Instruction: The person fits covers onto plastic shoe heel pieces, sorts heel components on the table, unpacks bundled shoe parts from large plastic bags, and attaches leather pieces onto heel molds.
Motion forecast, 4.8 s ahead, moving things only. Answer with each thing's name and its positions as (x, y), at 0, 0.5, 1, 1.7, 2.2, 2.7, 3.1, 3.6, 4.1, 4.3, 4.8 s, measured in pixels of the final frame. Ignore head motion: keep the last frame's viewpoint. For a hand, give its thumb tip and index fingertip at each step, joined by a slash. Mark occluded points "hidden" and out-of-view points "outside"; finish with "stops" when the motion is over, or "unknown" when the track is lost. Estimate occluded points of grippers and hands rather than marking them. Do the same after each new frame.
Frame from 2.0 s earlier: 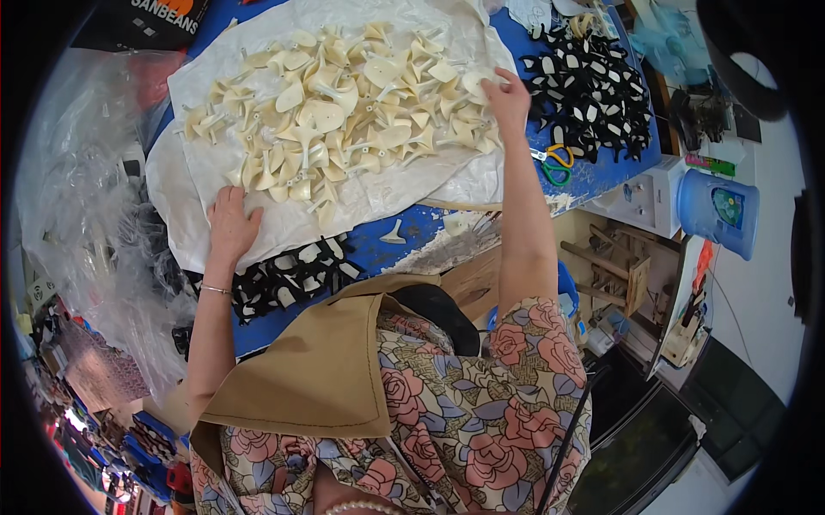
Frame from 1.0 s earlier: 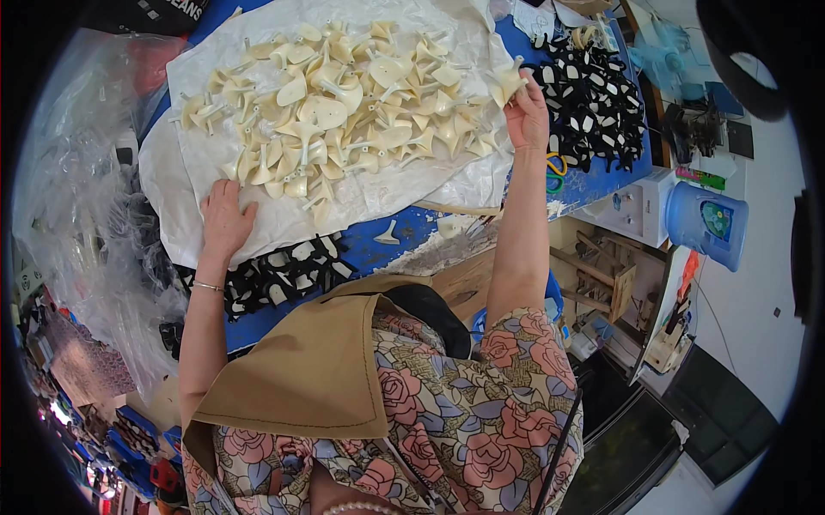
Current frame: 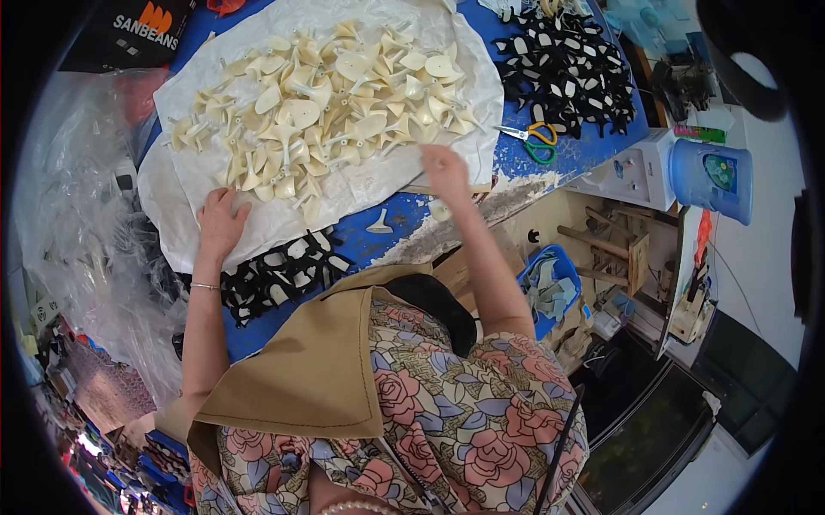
clear plastic bag of beige shoe parts: (77, 206) (77, 206) (77, 206) (104, 311) (101, 329) (100, 350) (102, 354) (104, 324) (102, 349) stops
left hand: (245, 208)/(234, 191) (247, 199)/(231, 183) (246, 233)/(244, 220) (174, 289)/(172, 291) (204, 329)/(194, 326) (154, 328)/(153, 324) (170, 312)/(168, 309) (151, 280)/(140, 290) (146, 332)/(148, 337) (133, 300)/(140, 301) (97, 300)/(91, 315)
right hand: (425, 158)/(424, 148) (371, 205)/(365, 191) (373, 200)/(370, 189) (79, 251)/(75, 244) (100, 200)/(75, 187) (102, 308)/(87, 311) (192, 292)/(172, 289) (210, 302)/(194, 297) (167, 271)/(155, 268) (187, 262)/(174, 262) (189, 268)/(179, 264)

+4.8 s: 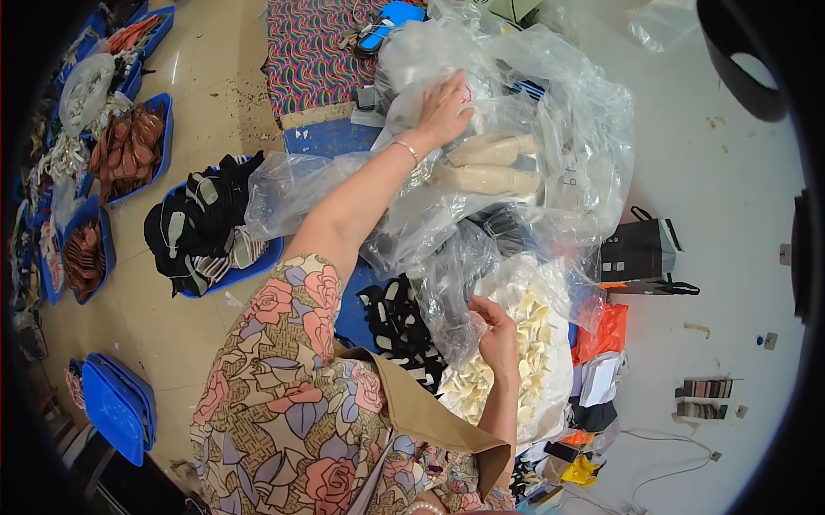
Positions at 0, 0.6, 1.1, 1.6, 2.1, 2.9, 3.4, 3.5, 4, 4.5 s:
large translucent bag of mixed bundled shoe parts: (432, 75) (440, 75) (437, 66) (440, 70) (458, 78) (457, 80) (445, 90) (443, 82) (420, 77) (418, 66)
left hand: (472, 110)/(461, 79) (532, 118)/(514, 84) (490, 99)/(495, 75) (504, 84)/(498, 92) (568, 94)/(543, 110) (508, 103)/(506, 107) (456, 76)/(448, 95) (460, 75)/(450, 97) (373, 6)/(401, 31) (427, 19)/outside
right hand: (471, 315)/(474, 298) (470, 315)/(472, 297) (472, 320)/(473, 303) (477, 302)/(478, 288) (471, 305)/(473, 291) (486, 344)/(490, 330) (431, 198)/(439, 165) (435, 146)/(458, 112) (474, 67)/(476, 66) (486, 29)/(486, 43)

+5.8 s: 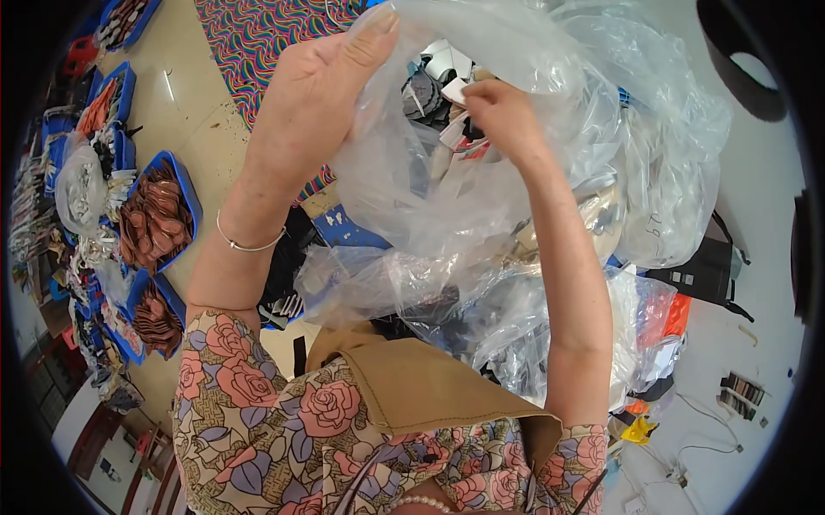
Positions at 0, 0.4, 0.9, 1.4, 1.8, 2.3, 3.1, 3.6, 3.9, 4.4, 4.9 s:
large translucent bag of mixed bundled shoe parts: (458, 135) (461, 124) (457, 126) (486, 121) (500, 109) (519, 82) (513, 66) (507, 83) (483, 104) stops
tied bundle of black heel covers: hidden hidden hidden hidden hidden hidden hidden (505, 107) (540, 317) (519, 420) (517, 425)
left hand: (369, 27)/(403, 44) (388, 26)/(402, 76) outside outside/(454, 25) outside/(478, 22) outside/(527, 0) outside outside (514, 345)/(543, 314) (494, 423)/(522, 415) (496, 432)/(515, 418)
right hand: (475, 101)/(469, 91) (440, 121)/(442, 107) (477, 61)/(487, 56) (557, 33)/(556, 25) (519, 48)/(515, 42) (505, 44)/(506, 37) (493, 43)/(494, 37) (524, 118)/(511, 112) (532, 335)/(550, 338) (502, 438)/(520, 436) (515, 432)/(538, 424)

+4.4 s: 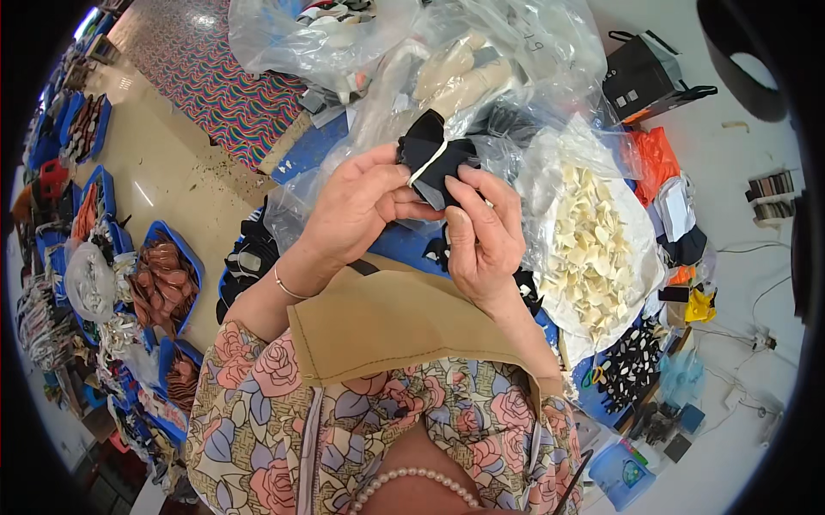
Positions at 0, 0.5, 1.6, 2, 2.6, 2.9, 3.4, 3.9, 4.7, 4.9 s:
tied bundle of black heel covers: (434, 158) (454, 186) (432, 179) (430, 181) (476, 216) (499, 238) (524, 262) (526, 264) (523, 255) (518, 258)
left hand: (403, 165)/(436, 155) (425, 189)/(448, 181) (424, 174)/(435, 167) (423, 182)/(432, 168) (464, 209)/(473, 192) (494, 228)/(494, 216) (524, 248)/(525, 234) (518, 262)/(538, 242) (492, 233)/(523, 251) (494, 237)/(525, 256)
right hand: (448, 208)/(456, 184) (464, 204)/(486, 185) (445, 189)/(448, 166) (451, 190)/(457, 160) (509, 236)/(511, 207) (523, 250)/(521, 228) (550, 275)/(549, 252) (527, 278)/(545, 272) (533, 270)/(564, 257) (525, 276)/(539, 264)

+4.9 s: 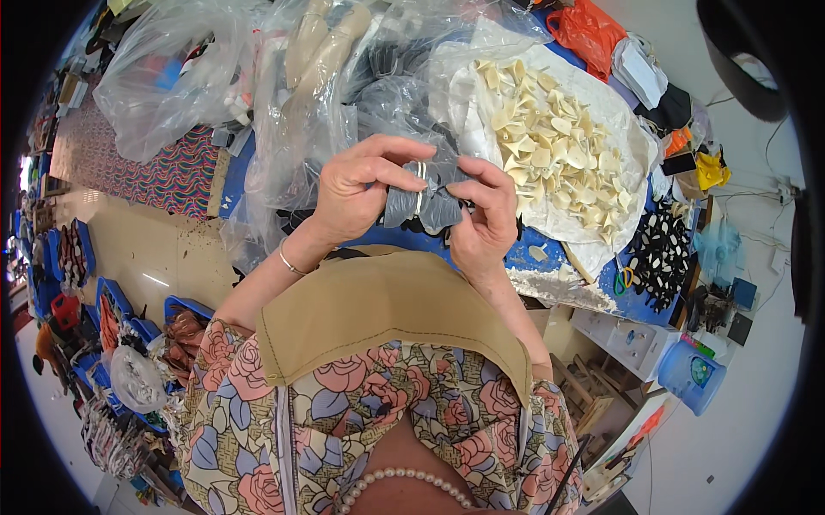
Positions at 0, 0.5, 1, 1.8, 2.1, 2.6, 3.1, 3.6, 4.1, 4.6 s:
tied bundle of black heel covers: (423, 189) (441, 201) (452, 183) (444, 204) (450, 211) (412, 231) (467, 261) (477, 256) (469, 244) (471, 244)
single black heel cover: hidden hidden hidden hidden (474, 200) (438, 225) (484, 223) (513, 223) stops
left hand: (387, 180)/(418, 185) (410, 183)/(436, 176) (426, 188)/(436, 176) (429, 194)/(429, 196) (432, 198)/(433, 201) (400, 215)/(410, 203) (472, 237)/(467, 253) (479, 247)/(474, 256) (471, 240)/(469, 242) (474, 242)/(470, 244)
right hand: (453, 204)/(451, 186) (456, 202)/(450, 192) (441, 189)/(440, 174) (457, 211)/(463, 200) (464, 207)/(468, 199) (428, 223)/(438, 219) (482, 261)/(487, 255) (506, 225)/(516, 227) stops

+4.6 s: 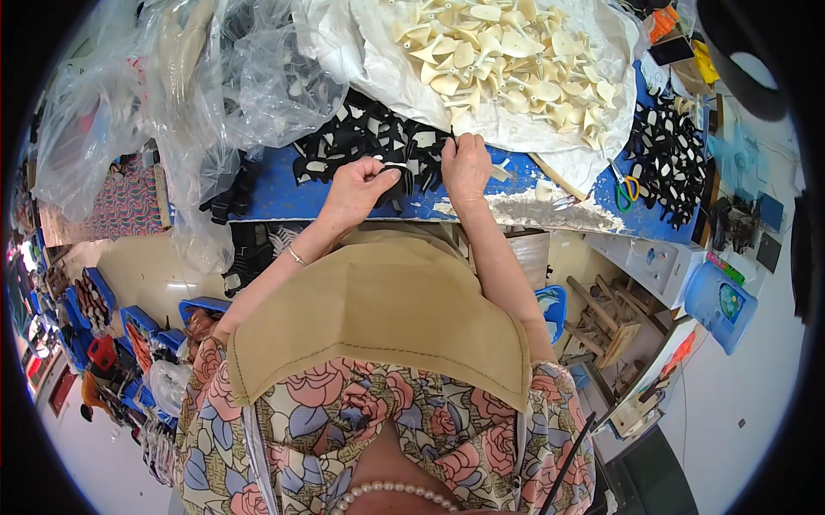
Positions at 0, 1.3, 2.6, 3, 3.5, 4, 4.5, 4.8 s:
large translucent bag of mixed bundled shoe parts: (90, 129) (90, 129) (90, 129) (90, 129) (90, 129) (90, 129) (86, 148) (78, 162)
tied bundle of black heel covers: (392, 180) (446, 213) (387, 221) (181, 212) (69, 187) (61, 157) (60, 157) hidden
left hand: (395, 177)/(390, 181) (421, 189)/(438, 174) (424, 182)/(419, 187) (276, 175)/(270, 170) (118, 162)/(128, 137) (54, 195)/(47, 205) (55, 202)/(58, 192) (50, 212)/(51, 199)
right hand: (449, 141)/(459, 145) (473, 194)/(481, 174) (457, 176)/(466, 153) (271, 173)/(270, 155) (141, 150)/(132, 116) (99, 114)/(96, 108) (132, 73)/(135, 71) (142, 76)/(148, 72)

